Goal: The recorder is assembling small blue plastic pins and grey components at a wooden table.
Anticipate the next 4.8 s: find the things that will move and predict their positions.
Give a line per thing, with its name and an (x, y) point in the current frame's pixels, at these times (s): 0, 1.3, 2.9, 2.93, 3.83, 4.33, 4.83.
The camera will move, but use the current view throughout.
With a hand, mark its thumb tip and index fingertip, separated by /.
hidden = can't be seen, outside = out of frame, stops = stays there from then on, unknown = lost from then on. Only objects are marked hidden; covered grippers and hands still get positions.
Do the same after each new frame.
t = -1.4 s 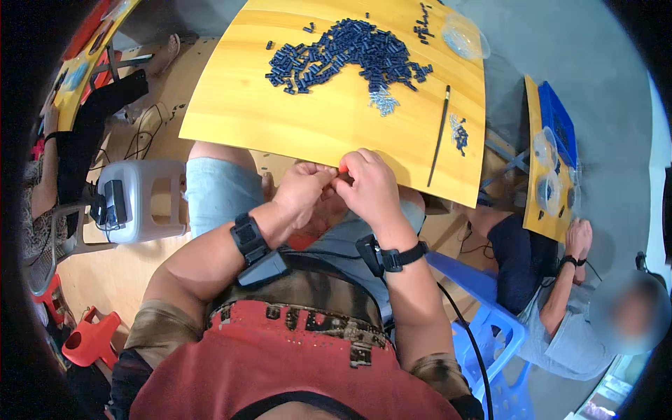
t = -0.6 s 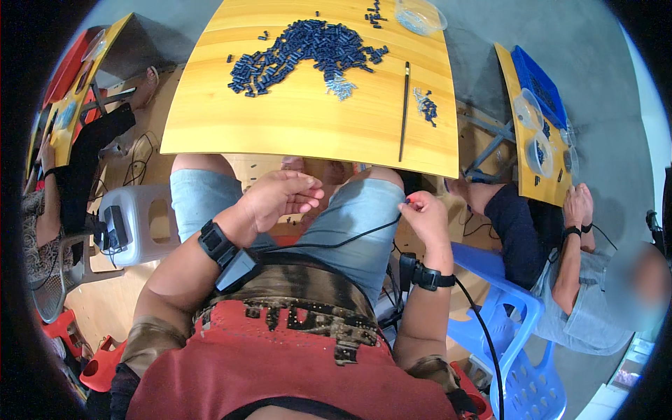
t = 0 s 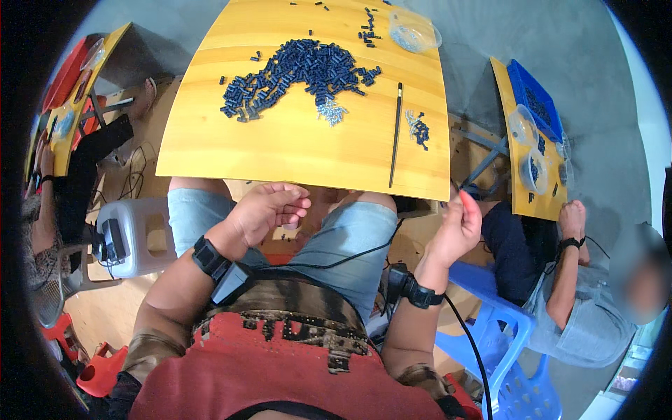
small dark blue plastic sleeve: hidden hidden hidden hidden (298, 151) (302, 169) (305, 169)
left hand: (294, 193)/(303, 198) (280, 131)/(290, 131) (269, 134)/(280, 130) (269, 134)/(280, 130) (286, 150)/(293, 151) (295, 162)/(299, 165) (290, 163)/(300, 168)
right hand: (452, 200)/(457, 195) (438, 191)/(493, 167) (363, 101)/(367, 99) (363, 102)/(367, 100) (294, 159)/(298, 148) (299, 179)/(303, 163) (303, 181)/(306, 165)

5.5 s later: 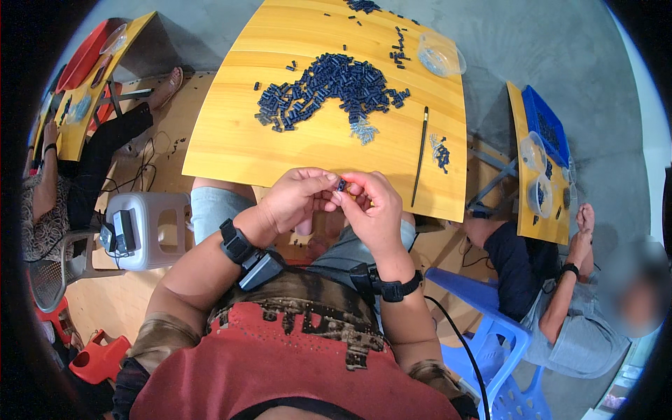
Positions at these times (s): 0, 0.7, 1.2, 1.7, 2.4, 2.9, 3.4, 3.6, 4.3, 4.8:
small dark blue plastic sleeve: (342, 185) (342, 186) (326, 148) stops
left hand: (332, 179)/(341, 188) (335, 182)/(338, 187) (318, 151)/(322, 154) (317, 153)/(321, 156) unknown
right hand: (341, 197)/(344, 180) (341, 194)/(344, 180) (385, 144)/(387, 143) (383, 140)/(384, 140) (391, 147)/(394, 145) (392, 148)/(393, 146) (384, 150)/(386, 147) stops

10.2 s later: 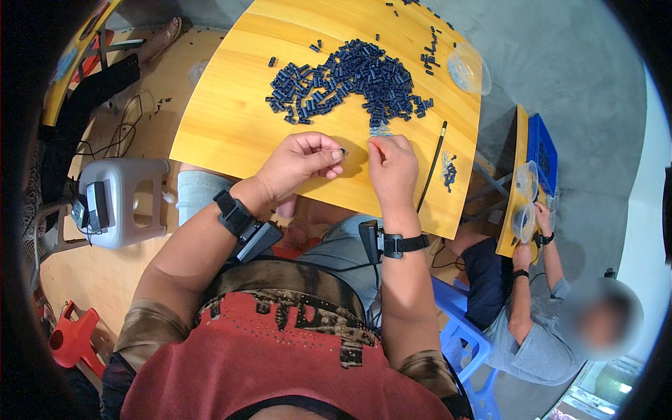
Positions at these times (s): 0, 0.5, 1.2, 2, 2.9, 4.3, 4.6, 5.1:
small dark blue plastic sleeve: (343, 152) (344, 153) (345, 154) (343, 152) (349, 168) (343, 153) stops
tiny grey metal spring: hidden (367, 145) (359, 145) (358, 153) (354, 169) hidden hidden hidden
right hand: (373, 148)/(373, 145) (375, 154)/(376, 149) (365, 148)/(368, 147) (362, 159)/(364, 157) (362, 177)/(363, 173) (339, 166)/(346, 152) stops

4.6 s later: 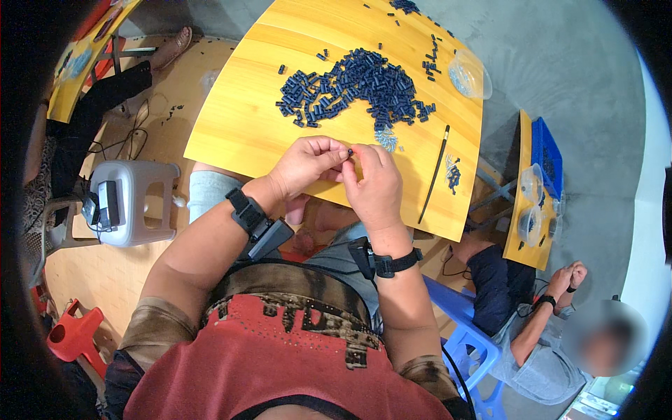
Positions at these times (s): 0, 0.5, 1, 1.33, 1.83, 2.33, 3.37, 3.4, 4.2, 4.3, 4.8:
small dark blue plastic sleeve: (350, 152) (351, 155) (346, 159) (346, 154) (345, 154) (344, 155) (343, 156) (345, 157) (361, 201) (364, 204) (360, 207)
small grey pin: hidden hidden hidden hidden hidden hidden (399, 147) (401, 149) (367, 198) (369, 199) (366, 204)
right hand: (348, 165)/(355, 151) (348, 166)/(354, 153) (348, 171)/(353, 166) (378, 167)/(384, 153) (427, 134)/(428, 130) (414, 131)/(413, 129) (403, 153)/(405, 148) (399, 156)/(401, 152) (369, 201)/(371, 189) (371, 204)/(372, 193) (367, 209)/(368, 200)

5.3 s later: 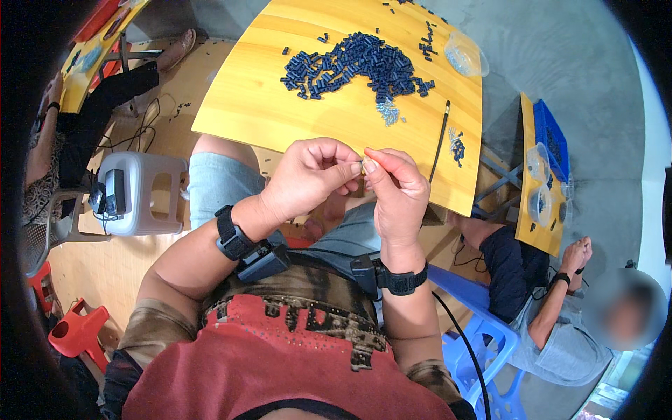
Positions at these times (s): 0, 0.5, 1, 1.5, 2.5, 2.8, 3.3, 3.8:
thin black stick tool with pale band: (439, 151) (439, 151) (439, 151) (438, 151) (437, 152) (434, 168) (441, 169) (421, 139)
small dark blue plastic sleeve: (362, 165) (360, 157) (356, 159) (350, 166) (328, 115) stops
left hand: (357, 167)/(358, 171) (353, 156)/(355, 164) (352, 164)/(353, 171) (348, 167)/(349, 173) (322, 121)/(326, 122) (323, 119)/(326, 121) (319, 116)/(322, 118) (317, 116)/(319, 118)
right hand: (366, 166)/(367, 159) (354, 176)/(361, 148) (353, 177)/(362, 151) (352, 182)/(354, 158) (431, 172)/(435, 167) (418, 200)/(427, 189) (422, 202)/(434, 186) (408, 173)/(418, 156)

